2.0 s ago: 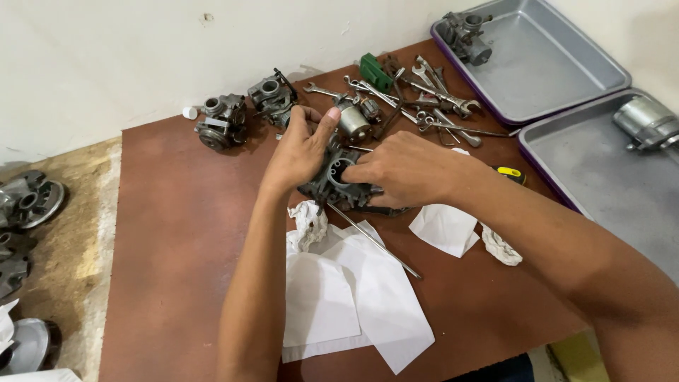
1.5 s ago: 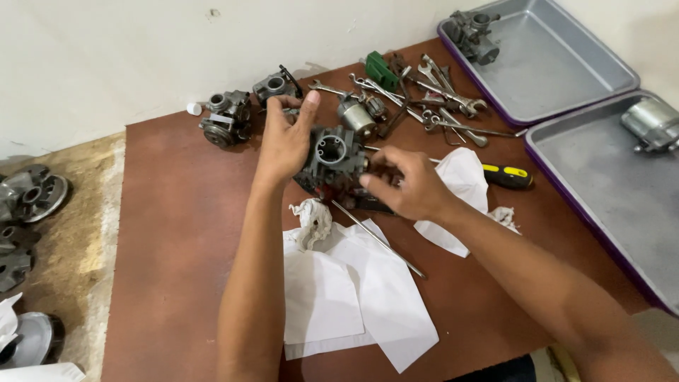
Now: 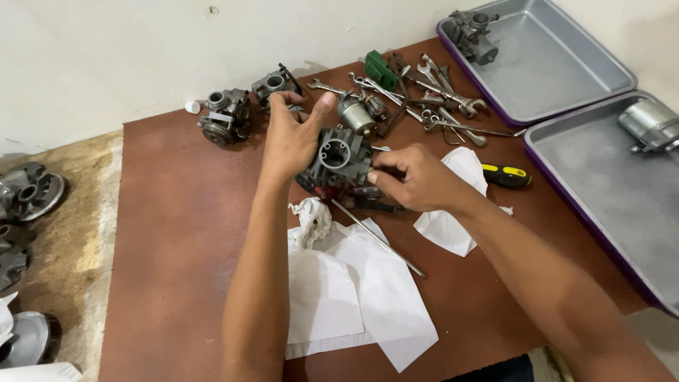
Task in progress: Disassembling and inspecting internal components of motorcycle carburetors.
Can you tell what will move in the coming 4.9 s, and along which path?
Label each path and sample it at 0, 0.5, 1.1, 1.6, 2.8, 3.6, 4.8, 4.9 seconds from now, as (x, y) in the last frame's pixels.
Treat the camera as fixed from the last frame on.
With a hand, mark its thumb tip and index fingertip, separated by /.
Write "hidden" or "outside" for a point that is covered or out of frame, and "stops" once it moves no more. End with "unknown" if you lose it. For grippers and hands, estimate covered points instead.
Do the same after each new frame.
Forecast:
grey carburetor body: (336, 163) (331, 161) (329, 158) (327, 158) (334, 157) (341, 199) stops
left hand: (331, 96)/(302, 101) (314, 88)/(305, 105) (311, 95)/(325, 113) (314, 97)/(322, 114) (326, 127)/(332, 140) (342, 186)/(352, 178) (332, 186)/(348, 183) (332, 186)/(348, 182)
right hand: (375, 176)/(373, 181) (372, 171)/(370, 181) (365, 146)/(344, 117) (354, 162)/(344, 128) (368, 132)/(343, 131) (371, 186)/(358, 180) (373, 201)/(371, 184) (376, 200)/(375, 190)

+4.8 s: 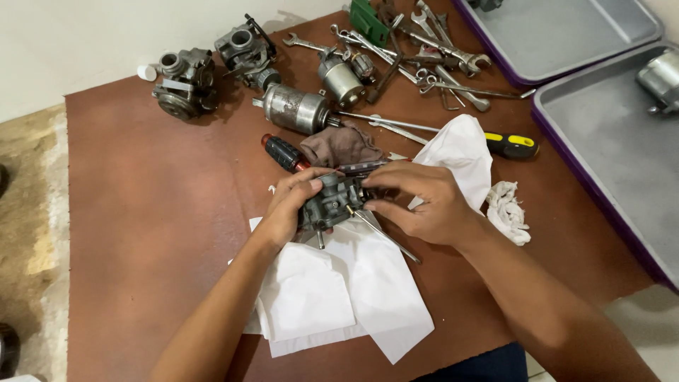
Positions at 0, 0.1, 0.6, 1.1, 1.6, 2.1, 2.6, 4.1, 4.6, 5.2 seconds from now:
grey carburetor body: (332, 202) (334, 202) (335, 199) (335, 200) (337, 195) (337, 195) (338, 196) (292, 180) (302, 190) (303, 194)
brown rag: (338, 146) (338, 146) (338, 146) (338, 146) (338, 146) (338, 146) (338, 146) (339, 160) (342, 196) (333, 203)
left hand: (318, 182)/(337, 173) (319, 182)/(336, 173) (320, 182)/(337, 172) (320, 185)/(336, 171) (330, 195)/(336, 164) (332, 199)/(333, 164) (330, 199)/(337, 170) (283, 186)/(283, 148) (308, 201)/(298, 161) (307, 208)/(299, 165)
right hand: (368, 203)/(364, 184) (371, 202)/(369, 191) (368, 192)/(368, 189) (370, 190)/(368, 190) (379, 195)/(377, 189) (383, 191)/(378, 177) (380, 193)/(375, 183) (350, 149)/(351, 150) (339, 179)/(345, 184) (336, 188)/(364, 207)

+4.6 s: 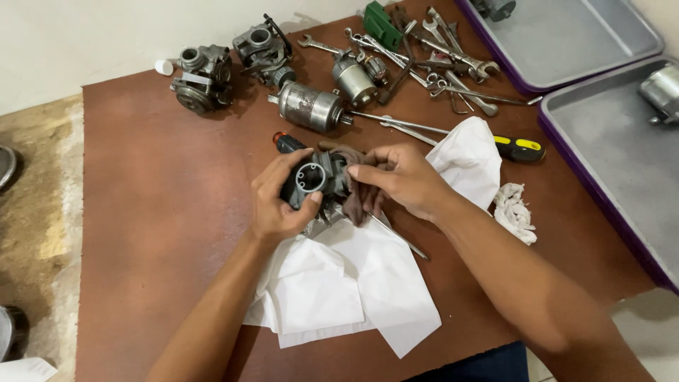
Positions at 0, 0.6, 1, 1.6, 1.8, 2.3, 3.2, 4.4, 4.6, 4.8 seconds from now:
grey carburetor body: (317, 181) (320, 184) (321, 186) (319, 181) (312, 178) (286, 164) (293, 165) (296, 166) (304, 169) (304, 169)
brown rag: (361, 186) (355, 190) (360, 191) (368, 173) (387, 173) (380, 152) (386, 163) stops
small red and clear screwdriver: (398, 154) (398, 154) (398, 154) (398, 154) (398, 154) (398, 154) (406, 160) (388, 188) (371, 206) (371, 211)
left hand: (323, 192)/(315, 153) (323, 198)/(316, 156) (322, 192)/(322, 154) (316, 182)/(320, 151) (308, 177)/(313, 148) (271, 158)/(280, 134) (277, 162)/(285, 138) (288, 167)/(285, 137) (302, 176)/(295, 142) (302, 175)/(295, 142)
right hand: (355, 171)/(359, 176) (352, 179)/(379, 198) (360, 183)/(387, 200) (379, 171)/(399, 191) (402, 167)/(420, 168) (389, 188)/(379, 177) (423, 150)/(425, 138) (371, 168)/(364, 180) (357, 179)/(350, 198) (357, 184)/(351, 203)

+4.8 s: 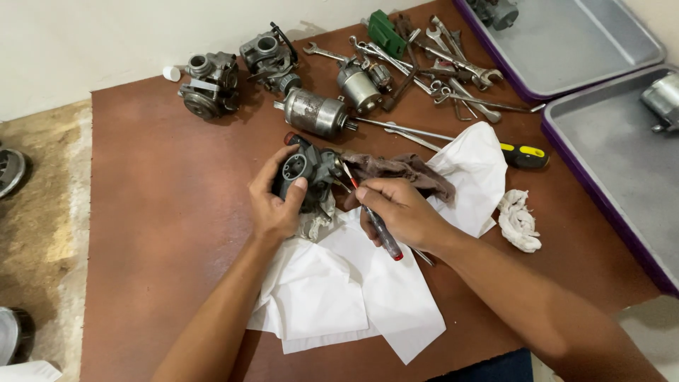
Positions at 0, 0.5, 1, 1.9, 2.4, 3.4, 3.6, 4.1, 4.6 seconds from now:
grey carburetor body: (309, 175) (312, 177) (315, 180) (336, 193) (339, 198) (344, 219) (350, 217) (346, 197) (343, 198)
small red and clear screwdriver: (377, 219) (377, 225) (377, 228) (390, 209) (390, 212) (418, 197) (426, 187) (429, 206) (426, 207)
left hand: (307, 181)/(300, 149) (315, 185)/(303, 149) (322, 192)/(304, 154) (325, 193)/(330, 161) (328, 204)/(332, 168) (351, 240)/(348, 189) (355, 238)/(353, 187) (350, 222)/(338, 165) (351, 223)/(333, 165)
right hand: (362, 190)/(355, 210) (361, 193)/(355, 217) (363, 192)/(352, 216) (371, 165)/(357, 171) (368, 178)/(355, 170) (384, 223)/(381, 203) (389, 211)/(390, 196) (386, 202)/(379, 193) (394, 223)/(374, 185)

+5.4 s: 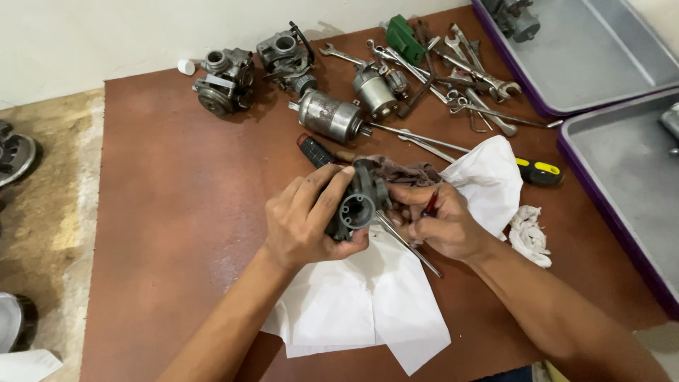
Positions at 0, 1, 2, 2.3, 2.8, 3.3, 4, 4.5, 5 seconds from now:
grey carburetor body: (358, 199) (357, 197) (344, 229) (344, 226) (349, 228) (350, 230) (361, 249) (365, 264) (363, 265)
small red and clear screwdriver: (430, 206) (436, 206) (449, 271) (438, 239) (431, 228) (420, 229) (430, 246) (440, 252) (449, 256)
left hand: (369, 219)/(351, 168) (364, 215)/(348, 163) (314, 205)/(364, 194) (325, 209)/(359, 192) (342, 233)/(359, 197) (348, 243)/(361, 198) (359, 275)/(381, 210) (365, 290)/(390, 222) (365, 292)/(386, 224)
right hand: (410, 234)/(387, 186) (398, 211)/(388, 185) (377, 255)/(382, 228) (385, 233)/(376, 217) (378, 242)/(377, 222) (385, 246)/(383, 205) (397, 261)/(383, 217) (397, 277)/(389, 223) (398, 282)/(395, 235)

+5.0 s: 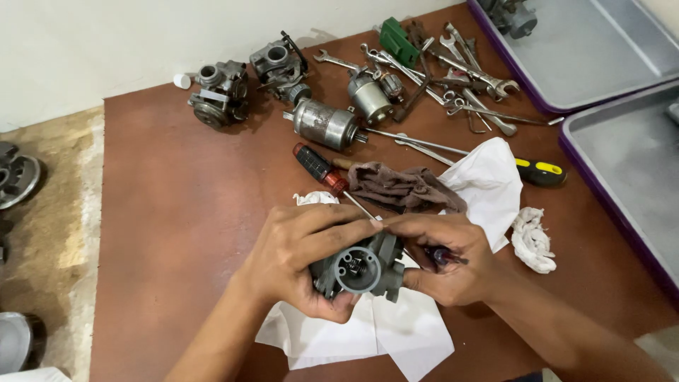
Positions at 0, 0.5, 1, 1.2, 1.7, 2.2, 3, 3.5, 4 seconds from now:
grey carburetor body: (359, 266) (356, 224) (323, 204) (299, 187) (271, 180) (279, 180) (294, 179) (301, 184) (303, 186)
brown rag: (404, 188) (404, 188) (404, 188) (404, 188) (404, 188) (397, 160) (389, 159) stops
small red and clear screwdriver: (442, 256) (447, 221) (402, 234) (390, 237) (389, 236) (411, 227) stops
small dark carburetor cap: hidden hidden hidden hidden hidden hidden (424, 174) (415, 181) (437, 184)
left hand: (359, 294)/(378, 225) (338, 225)/(359, 184) (302, 199)/(331, 165) (270, 182)/(303, 148) (238, 164)/(269, 155) (251, 167)/(276, 148) (267, 172)/(289, 150) (277, 177)/(295, 152) (283, 179)/(302, 157)
right hand: (396, 282)/(391, 235) (409, 230)/(386, 197) (408, 231)/(396, 215) (394, 237)/(389, 223) (388, 242)/(386, 219) (419, 184)/(410, 173) (433, 181)/(427, 168) (425, 191)/(427, 178) (451, 191)/(450, 178)

